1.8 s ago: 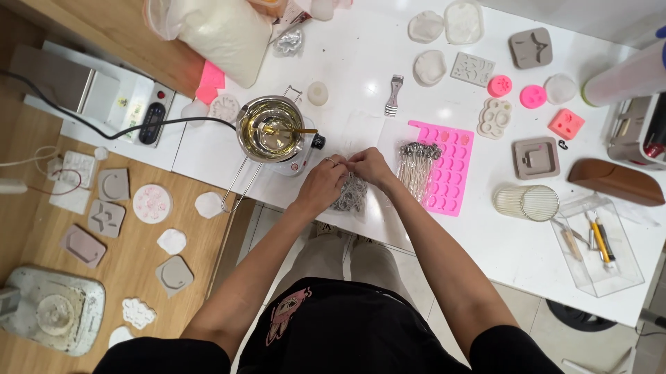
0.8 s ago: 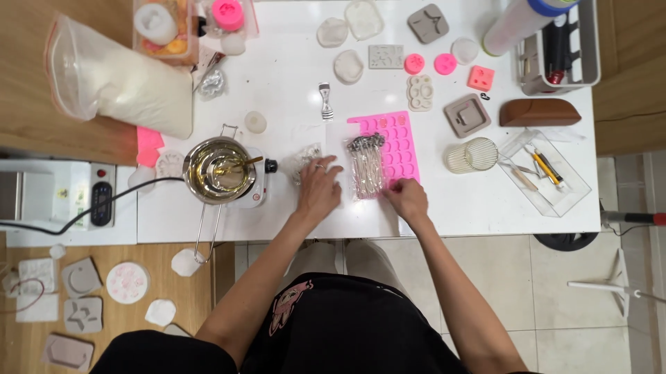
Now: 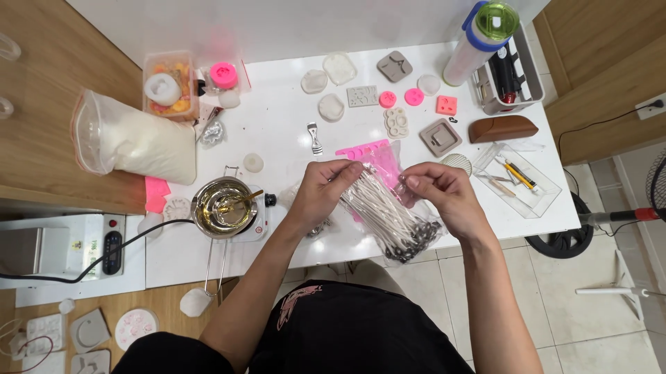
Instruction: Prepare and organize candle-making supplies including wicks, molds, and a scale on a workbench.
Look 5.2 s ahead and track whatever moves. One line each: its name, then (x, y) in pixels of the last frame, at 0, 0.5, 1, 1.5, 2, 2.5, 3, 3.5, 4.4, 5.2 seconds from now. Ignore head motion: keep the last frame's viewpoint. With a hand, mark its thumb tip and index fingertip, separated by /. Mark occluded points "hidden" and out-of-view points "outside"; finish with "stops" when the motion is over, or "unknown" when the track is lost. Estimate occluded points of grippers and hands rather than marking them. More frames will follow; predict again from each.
clear bag of long wicks: (387, 211) (400, 199) (402, 174) (406, 187) (406, 181) (415, 183) (421, 172) (398, 202) (384, 188) (381, 204)
left hand: (360, 166)/(370, 178) (369, 149)/(376, 155) (400, 154)/(375, 137) (383, 144)/(388, 144) (354, 133)/(358, 142) (370, 146)/(371, 140) (393, 161)/(396, 155) (388, 180)/(392, 170) (349, 178)/(363, 169) (363, 232)/(369, 192)
right hand: (413, 179)/(404, 174) (445, 159)/(431, 165) (411, 159)/(413, 157) (417, 148)/(406, 148) (446, 141)/(435, 138) (463, 135)/(449, 138) (469, 135)/(457, 139) (391, 172)/(392, 155) (454, 133)/(445, 137) (463, 114)/(474, 103)

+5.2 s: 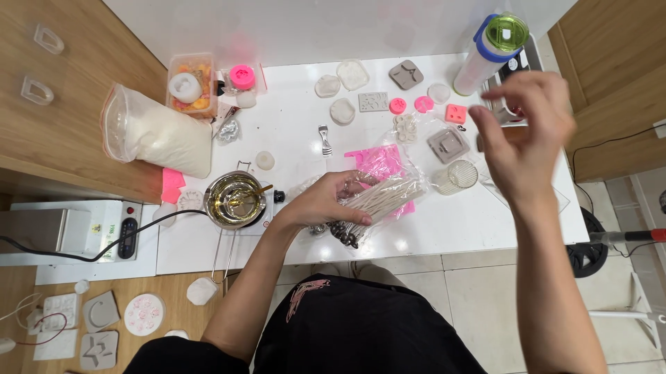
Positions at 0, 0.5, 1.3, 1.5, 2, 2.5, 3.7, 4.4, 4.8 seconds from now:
clear bag of long wicks: (383, 197) (391, 199) (390, 191) (382, 196) (389, 201) (425, 190) (387, 174) stops
single candle wick: hidden hidden (450, 149) (468, 147) (433, 181) (488, 135) (477, 158) (455, 182) (458, 180)
left hand: (366, 225)/(374, 188) (377, 228)/(383, 181) (383, 212)/(386, 174) (371, 215)/(375, 181) (379, 222)/(379, 191) (420, 205)/(410, 184) (439, 174)/(437, 161) (441, 182)/(445, 174) (445, 192)/(451, 188)
right hand: (466, 110)/(477, 99) (433, 187)/(428, 181) (492, 129)/(488, 129) (518, 133)/(518, 133) (463, 168)/(464, 164) (519, 125)/(519, 120) (504, 150)/(502, 143) (467, 181)/(462, 178) (471, 183)/(465, 179)

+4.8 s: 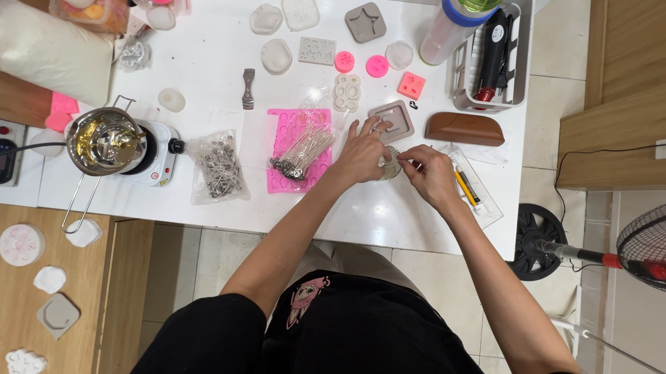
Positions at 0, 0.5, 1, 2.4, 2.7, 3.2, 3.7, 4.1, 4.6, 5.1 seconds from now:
clear bag of short wicks: (218, 166) (218, 166) (218, 166) (234, 157) (237, 148) (223, 157) (167, 234) outside outside outside
clear bag of long wicks: (303, 151) (303, 151) (303, 151) (303, 151) (303, 151) (317, 129) (158, 294) outside outside outside
single candle wick: (394, 158) (392, 151) (373, 152) hidden hidden hidden hidden hidden hidden hidden
left hand: (380, 168)/(387, 164) (381, 174)/(385, 171) (369, 155)/(365, 155) (212, 157)/(199, 153) (232, 159)/(223, 156) (212, 166)/(208, 155) (161, 264)/(157, 233) outside outside outside
right hand: (405, 164)/(400, 159) (404, 154)/(400, 150) (375, 165)/(368, 151) (237, 148)/(240, 141) (241, 121)/(252, 116) (331, 131)/(352, 127) (252, 228)/(246, 189) outside outside outside

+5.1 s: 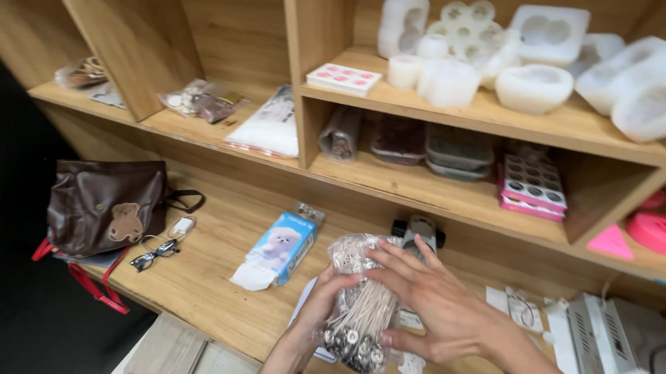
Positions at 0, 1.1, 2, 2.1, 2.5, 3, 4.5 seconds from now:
clear bag of short wicks: (352, 265) (266, 100) outside (434, 15) (415, 55) (235, 102) hidden
clear bag of long wicks: (361, 312) (319, 49) (295, 15) (291, 11) outside (212, 82) hidden
left hand: (351, 276)/(361, 265) (246, 88)/(254, 84) (351, 43)/(351, 33) (352, 30)/(354, 21) (268, 34)/outside (219, 103)/(224, 91) (308, 284)/(317, 280)
right hand: (385, 340)/(365, 273) (325, 67)/(330, 48) (435, 30)/(439, 17) (446, 39)/(450, 20) (434, 74)/(430, 41) (236, 117)/(253, 85) outside

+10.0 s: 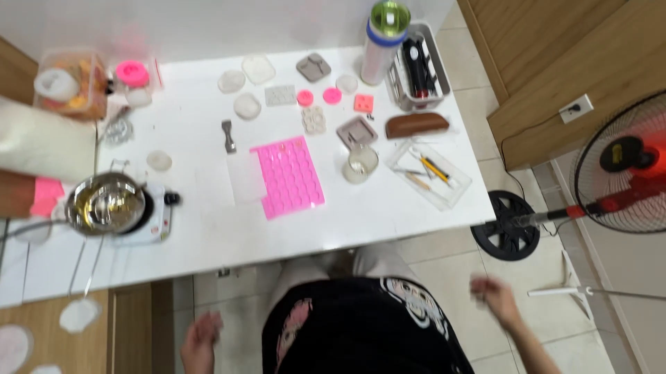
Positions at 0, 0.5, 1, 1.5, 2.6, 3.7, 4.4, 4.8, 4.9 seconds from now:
single candle wick: (358, 166) hidden hidden hidden hidden hidden (366, 146) (370, 150) (371, 151)
metal wick centering bar: (228, 136) (228, 136) (228, 136) (228, 136) (228, 136) (250, 111) (341, 132) (373, 141) (374, 142)
translucent plastic sheet: (247, 178) (247, 178) (247, 178) (247, 178) (215, 140) hidden (216, 162) stops
left hand: (209, 327)/(210, 313) (244, 213)/(246, 197) (245, 204)/(246, 190) (270, 172)/(257, 168) (261, 167)/(254, 157) (259, 122)/(250, 125) (332, 145)/(332, 144) (362, 148)/(364, 147) (363, 150)/(365, 149)
right hand: (475, 289)/(470, 282) (426, 164)/(423, 163) (420, 158)/(420, 156) (451, 146)/(458, 150) (429, 144)/(435, 146) (432, 149)/(436, 153) (376, 152)/(374, 147) (372, 152)/(372, 150) (373, 152)/(373, 152)

